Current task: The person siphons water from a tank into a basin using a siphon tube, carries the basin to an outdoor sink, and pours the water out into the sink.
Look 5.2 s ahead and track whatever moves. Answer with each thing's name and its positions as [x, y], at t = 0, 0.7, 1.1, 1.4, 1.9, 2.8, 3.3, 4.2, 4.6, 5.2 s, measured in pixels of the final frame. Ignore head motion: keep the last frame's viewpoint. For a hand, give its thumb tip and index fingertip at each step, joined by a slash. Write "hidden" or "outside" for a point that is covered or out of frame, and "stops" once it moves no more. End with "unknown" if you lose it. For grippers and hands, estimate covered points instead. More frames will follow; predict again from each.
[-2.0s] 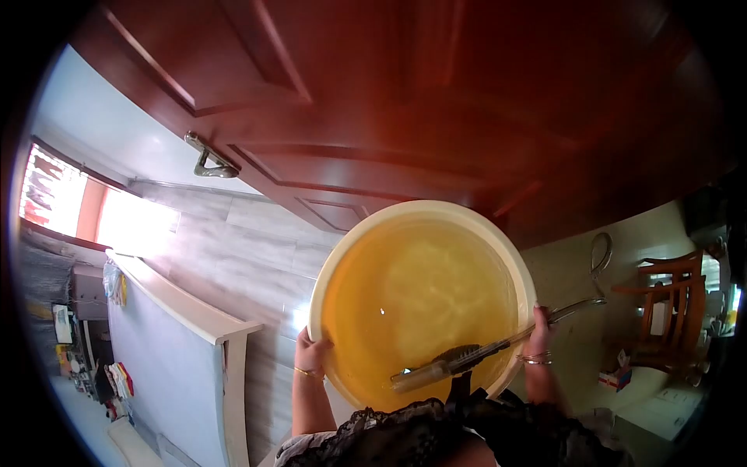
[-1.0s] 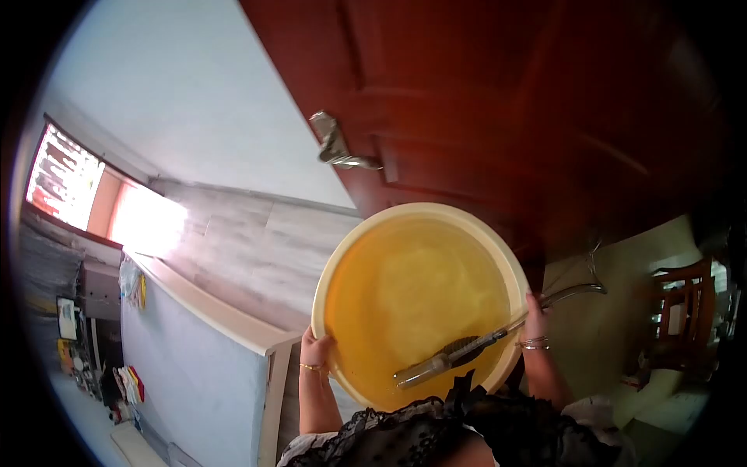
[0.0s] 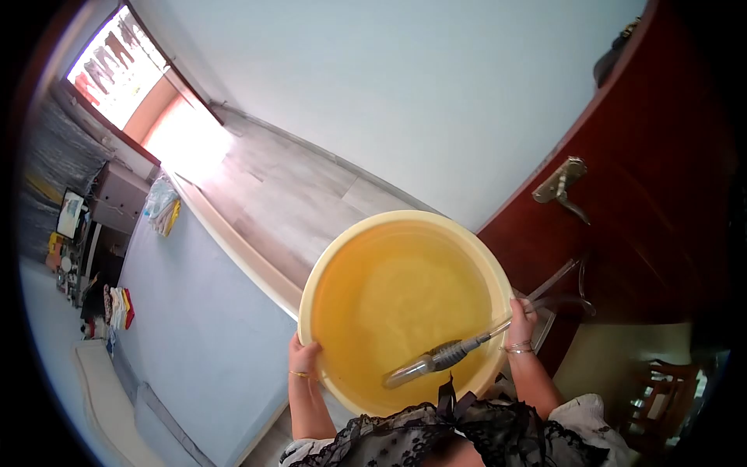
yellow plastic basin: [407, 315] [313, 286] [249, 250] [220, 212] [170, 167] [131, 132] [127, 120] [128, 105] [121, 111] [103, 136]
clear siphon tube with gray pump bulb: [488, 334] [392, 290] [314, 226] [267, 176] [203, 137] [148, 113] [141, 106] [138, 92] [130, 99] [110, 125]
left hand: [320, 346]/[318, 327] [253, 328]/[251, 314] [212, 305]/[210, 296] [193, 275]/[191, 269] [149, 210]/[149, 211] [117, 156]/[117, 157] [116, 139]/[116, 141] [120, 119]/[120, 120] [115, 122]/[114, 125] [100, 145]/[100, 148]
right hand: [514, 299]/[511, 301] [409, 247]/[409, 252] [316, 183]/[319, 187] [263, 146]/[265, 149] [201, 118]/[203, 120] [149, 105]/[149, 106] [142, 99]/[142, 100] [138, 88]/[138, 88] [129, 96]/[129, 96] [108, 124]/[108, 124]

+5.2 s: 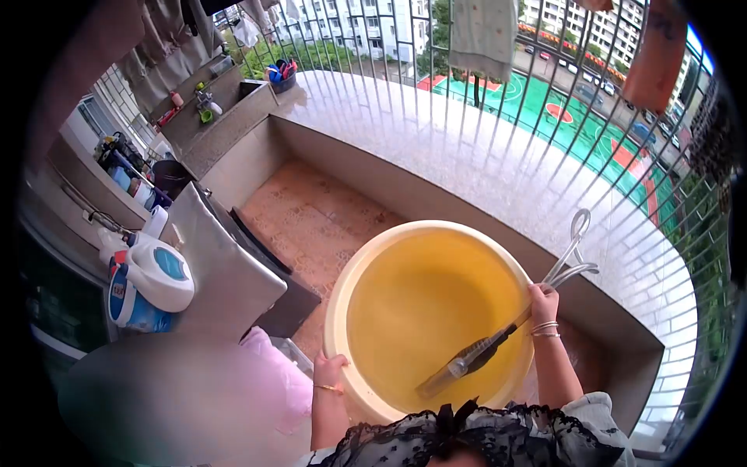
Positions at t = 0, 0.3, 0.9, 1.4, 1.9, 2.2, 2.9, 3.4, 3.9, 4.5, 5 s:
yellow plastic basin: [430, 325] [344, 191] [261, 116] [226, 95] [218, 96] stops
clear siphon tube with gray pump bulb: [510, 328] [414, 185] [302, 105] [254, 84] [242, 84] stops
left hand: [343, 368]/[338, 348] [283, 235]/[280, 226] [228, 141]/[227, 139] [204, 116]/[203, 114] [198, 114]/[198, 114] [197, 112]/[198, 113] [196, 112]/[197, 113] stops
right hand: [531, 284]/[529, 290] [420, 151]/[421, 157] [305, 86]/[306, 90] [257, 71]/[258, 73] [244, 74]/[245, 77] [243, 76]/[245, 78] [240, 76]/[243, 78] stops

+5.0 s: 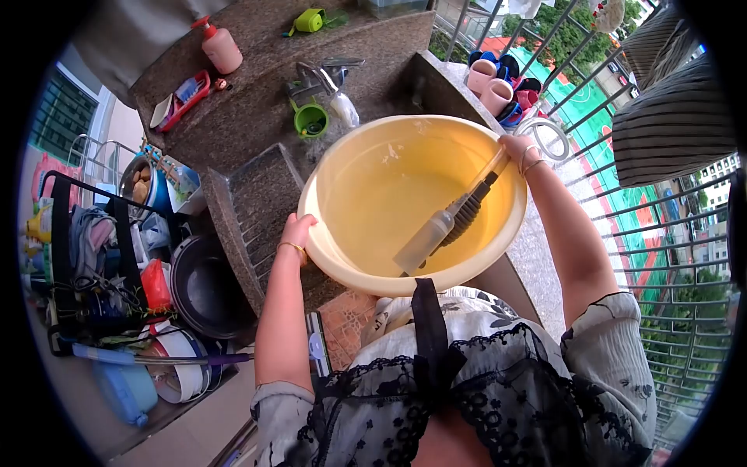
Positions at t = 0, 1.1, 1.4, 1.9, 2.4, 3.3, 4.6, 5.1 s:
yellow plastic basin: [413, 205] [396, 190] [392, 186] [413, 158] [418, 129] [402, 140] [268, 278] [267, 277]
clear siphon tube with gray pump bulb: [490, 177] [467, 157] [456, 147] [458, 108] [424, 71] [444, 20] [476, 109] [477, 114]
left hand: [314, 219]/[310, 216] [308, 211]/[310, 215] [311, 206]/[313, 212] [341, 203]/[348, 209] [358, 198]/[367, 203] [332, 194]/[335, 200] [183, 343]/[177, 322] [217, 362]/[206, 350]
right hand: [502, 142]/[507, 148] [476, 121]/[482, 128] [465, 113]/[472, 120] [459, 69]/[469, 73] [420, 37]/[427, 39] [429, 26]/[439, 34] [495, 93]/[490, 102] [508, 103]/[499, 111]

